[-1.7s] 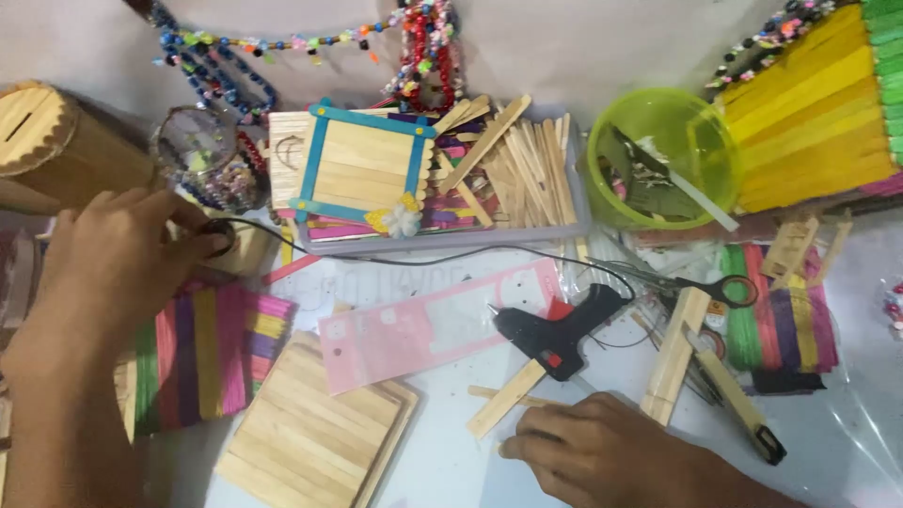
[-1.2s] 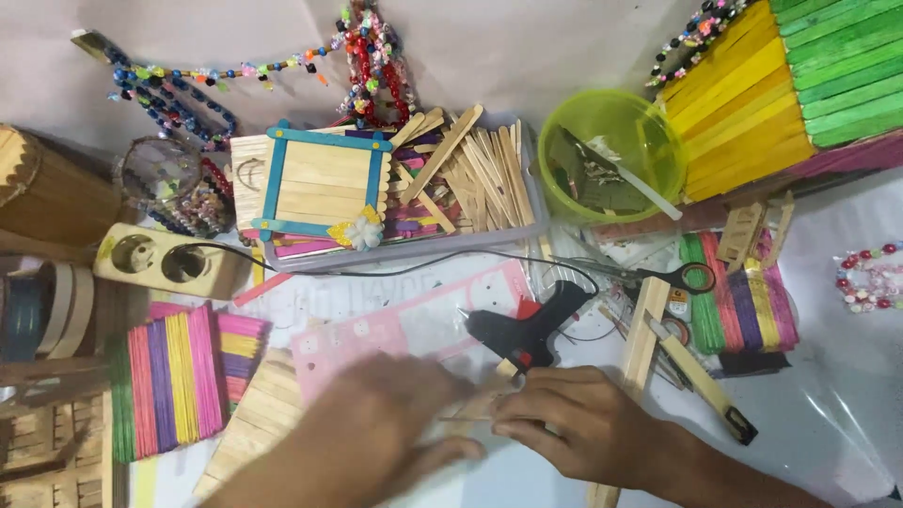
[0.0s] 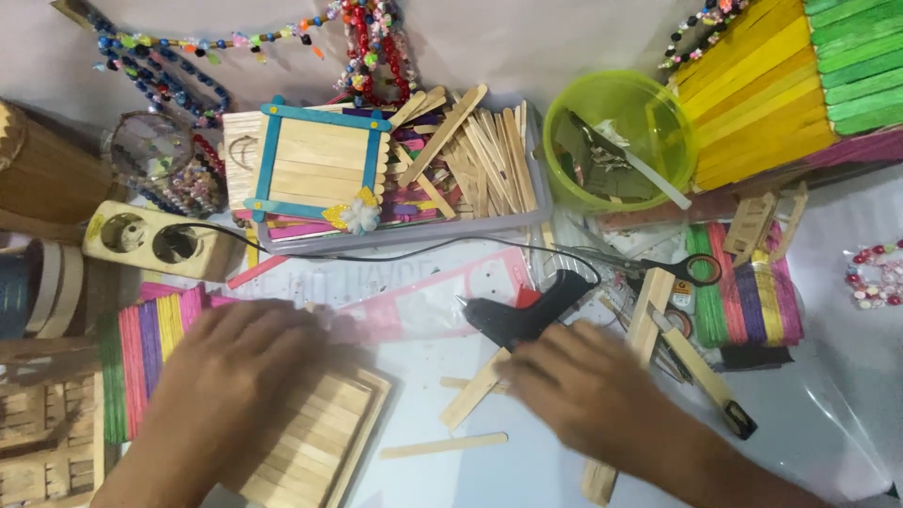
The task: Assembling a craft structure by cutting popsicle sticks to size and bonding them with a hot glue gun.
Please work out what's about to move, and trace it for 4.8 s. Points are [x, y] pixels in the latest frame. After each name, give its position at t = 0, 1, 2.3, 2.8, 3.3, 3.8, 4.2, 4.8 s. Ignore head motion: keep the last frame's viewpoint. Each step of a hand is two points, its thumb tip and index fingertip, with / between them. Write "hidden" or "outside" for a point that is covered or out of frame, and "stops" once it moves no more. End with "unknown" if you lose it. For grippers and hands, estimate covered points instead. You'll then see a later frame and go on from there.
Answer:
long channel of glued popsicle sticks: [635, 353] [449, 417] [452, 343] [456, 317] [439, 326] [435, 307] [411, 281] [356, 285]
cream utility knife: [703, 375] hidden [562, 277] [655, 275] [559, 358] [581, 345] [553, 380] [557, 389]
left hand: [310, 365]/[323, 338] [516, 449]/[538, 356] [438, 366]/[466, 332] [381, 355]/[370, 333] [383, 359]/[395, 323] [336, 330]/[337, 304] [396, 354]/[400, 270] [392, 318]/[429, 281]
right hand: [514, 384]/[500, 364] [507, 382]/[532, 371] [479, 311]/[484, 290] [569, 325]/[575, 296] [499, 351]/[504, 306] [531, 338]/[553, 323] [493, 366]/[503, 341] [489, 373]/[490, 336]

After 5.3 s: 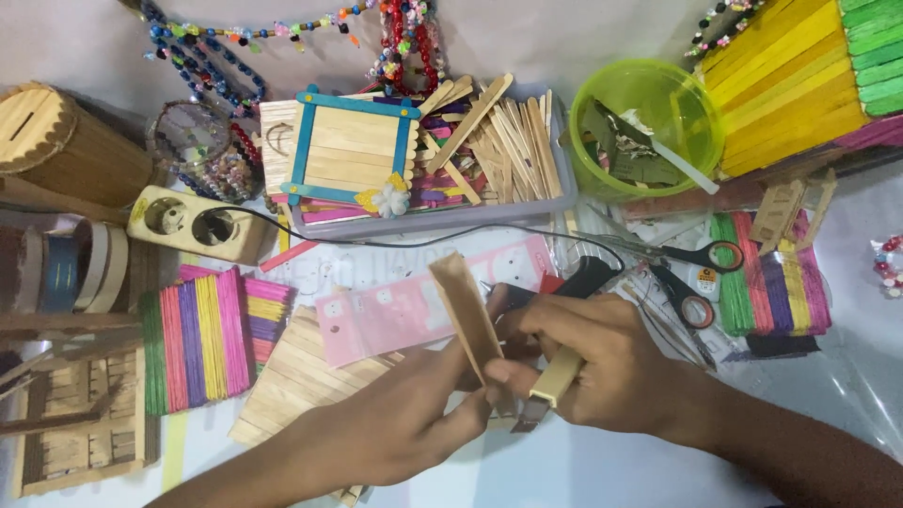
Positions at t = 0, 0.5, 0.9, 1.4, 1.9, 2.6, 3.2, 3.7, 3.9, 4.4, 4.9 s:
long channel of glued popsicle sticks: [473, 327] [485, 325] [499, 321] [507, 339] [468, 329] [461, 354] [433, 348] [459, 388] [449, 383] [392, 375] [420, 365]
cream utility knife: [555, 381] [562, 369] [598, 320] [676, 362] [724, 336] [653, 365] [638, 344] [639, 366] [639, 353] [615, 367] [602, 369]
left hand: [500, 397]/[509, 293] [487, 385]/[512, 323] [476, 364]/[518, 321] [477, 376]/[500, 322] [445, 353]/[462, 309] [472, 369]/[486, 321] [477, 347]/[509, 306] [476, 380]/[498, 380] [477, 385]/[475, 369] [448, 333]/[444, 339] [452, 321]/[471, 322]
right hand: [492, 367]/[505, 339] [495, 356]/[509, 349] [528, 318]/[523, 305] [579, 336]/[558, 269] [600, 313]/[578, 267] [552, 354]/[532, 316] [549, 328]/[540, 312] [542, 364]/[528, 350] [549, 344]/[523, 321] [602, 391]/[591, 366] [697, 324]/[690, 301]

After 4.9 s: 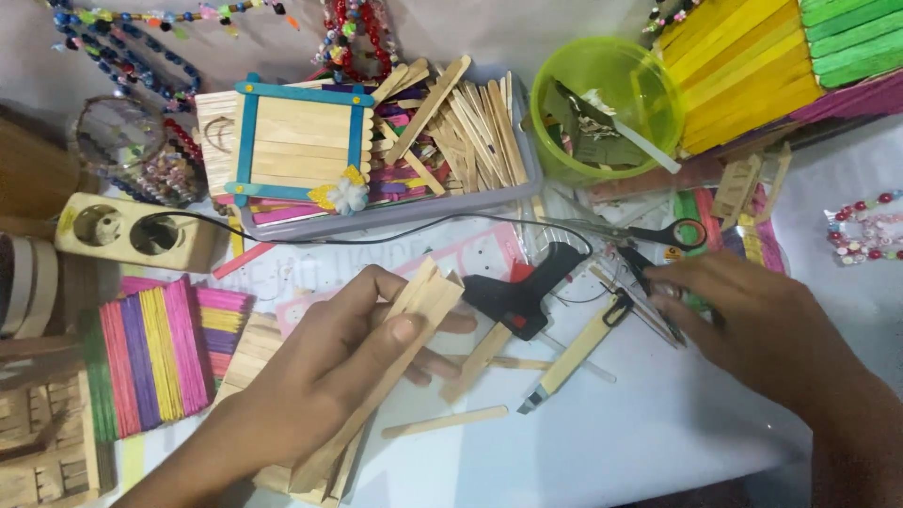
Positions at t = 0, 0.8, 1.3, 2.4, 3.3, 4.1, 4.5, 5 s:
long channel of glued popsicle sticks: [381, 370] [363, 383] [363, 335] [419, 360] [419, 371] [428, 379] [421, 377] [373, 312]
black and red scissors: [625, 237] [695, 265] [557, 291] [523, 331] [522, 355] [527, 364] [524, 364] [628, 276]
left hand: [412, 321]/[434, 320] [380, 358]/[406, 342] [393, 355]/[410, 313] [432, 370]/[470, 328] [438, 385]/[470, 348] [455, 386]/[493, 359] [450, 383]/[491, 355] [394, 347]/[399, 299]
right hand: [662, 302]/[655, 280] [735, 313]/[724, 242] [588, 382]/[578, 268] [529, 408]/[534, 325] [533, 429]/[534, 346] [535, 433]/[540, 354] [531, 432]/[534, 349] [648, 371]/[653, 271]

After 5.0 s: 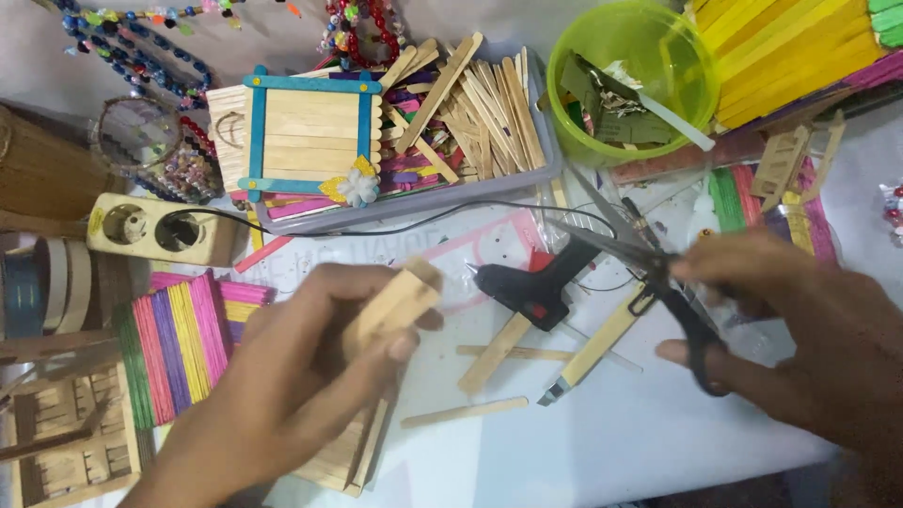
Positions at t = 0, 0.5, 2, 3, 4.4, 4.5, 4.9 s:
long channel of glued popsicle sticks: [384, 313] [390, 321] [437, 366] [446, 386] [453, 372] [455, 374] [459, 379]
cream utility knife: [598, 343] [598, 343] [575, 341] [584, 349] [586, 333] stops
black and red scissors: [656, 268] [722, 278] [740, 285] stops
left hand: [406, 350]/[411, 299] [406, 338]/[411, 319] [456, 400]/[470, 348] [467, 418]/[472, 374] [466, 389]/[479, 372] [466, 390]/[480, 376] [469, 396]/[482, 383]
right hand: [680, 367]/[685, 261] [716, 328]/[698, 293] [577, 333]/[565, 345] [585, 338]/[571, 358] [551, 348]/[573, 322] [568, 339]/[560, 343] [567, 344]/[572, 344]

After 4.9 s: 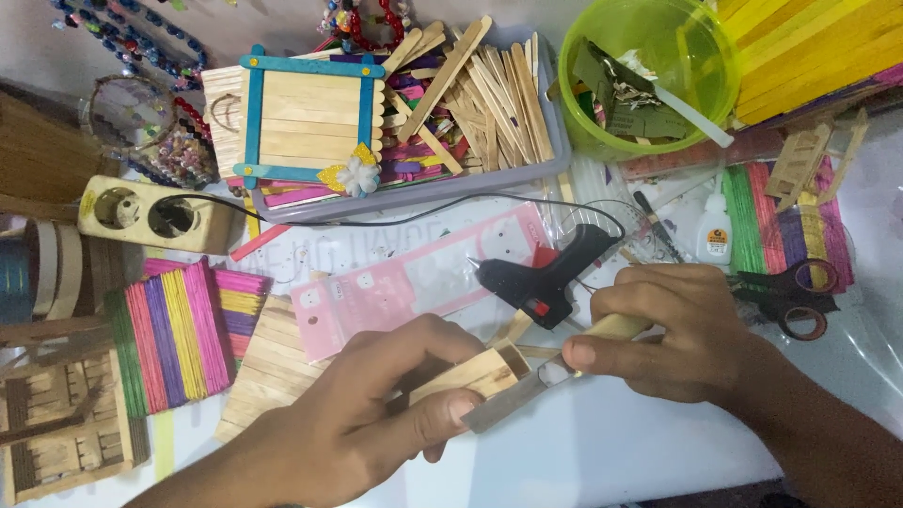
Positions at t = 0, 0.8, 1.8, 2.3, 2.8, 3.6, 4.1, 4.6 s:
long channel of glued popsicle sticks: [459, 381] [461, 394] [468, 429] [473, 408] [471, 409] [515, 447] [486, 418] [482, 423]
cream utility knife: [593, 341] [593, 352] [598, 365] [597, 368] [594, 365] [587, 371] [607, 387] [600, 375]
left hand: [468, 400]/[482, 385] [468, 413]/[480, 398] [489, 446]/[492, 456] [477, 423]/[474, 431] [475, 424]/[476, 431] [509, 466]/[502, 462] [499, 435]/[468, 444] [492, 442]/[466, 449]
right hand: [571, 344]/[576, 346] [583, 355]/[564, 370] [577, 383]/[567, 379] [578, 373]/[574, 382] [591, 362]/[571, 378] [557, 383]/[555, 377] [599, 384]/[584, 397] [600, 382]/[572, 395]

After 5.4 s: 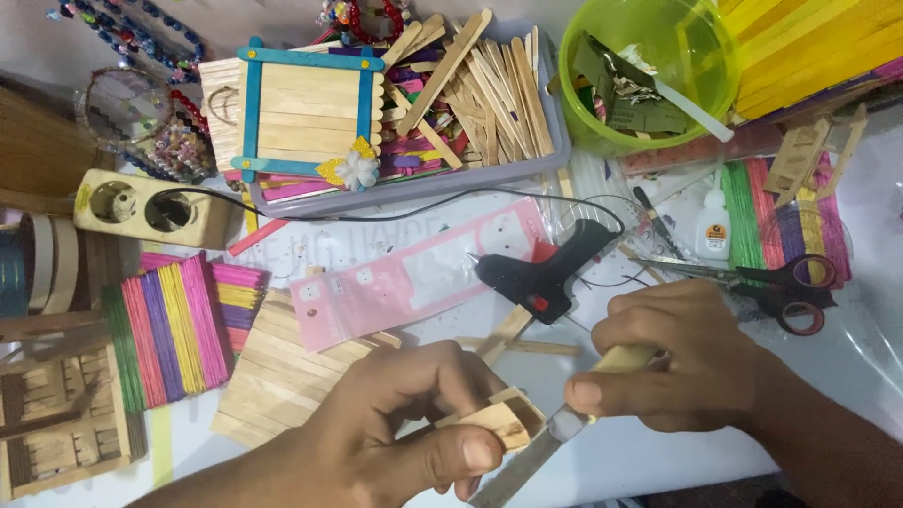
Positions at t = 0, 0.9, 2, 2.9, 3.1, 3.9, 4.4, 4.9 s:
long channel of glued popsicle sticks: [483, 423] [484, 413] [482, 413] [514, 455] [478, 437] [450, 374] [445, 403] [454, 402]
cream utility knife: [604, 375] [598, 373] [592, 370] [575, 376] [620, 364] [595, 271] [598, 352] [592, 366]
left hand: [494, 445]/[463, 447] [499, 433]/[477, 434] [500, 426]/[473, 434] [528, 477]/[472, 464] [511, 465]/[478, 462] [496, 387]/[468, 371] [483, 451]/[474, 383] [461, 431]/[466, 412]
right hand: [591, 380]/[572, 395] [579, 381]/[571, 390] [584, 382]/[564, 381] [560, 391]/[534, 394] [609, 344]/[610, 360] [611, 290]/[588, 241] [611, 340]/[606, 333] [585, 377]/[582, 384]

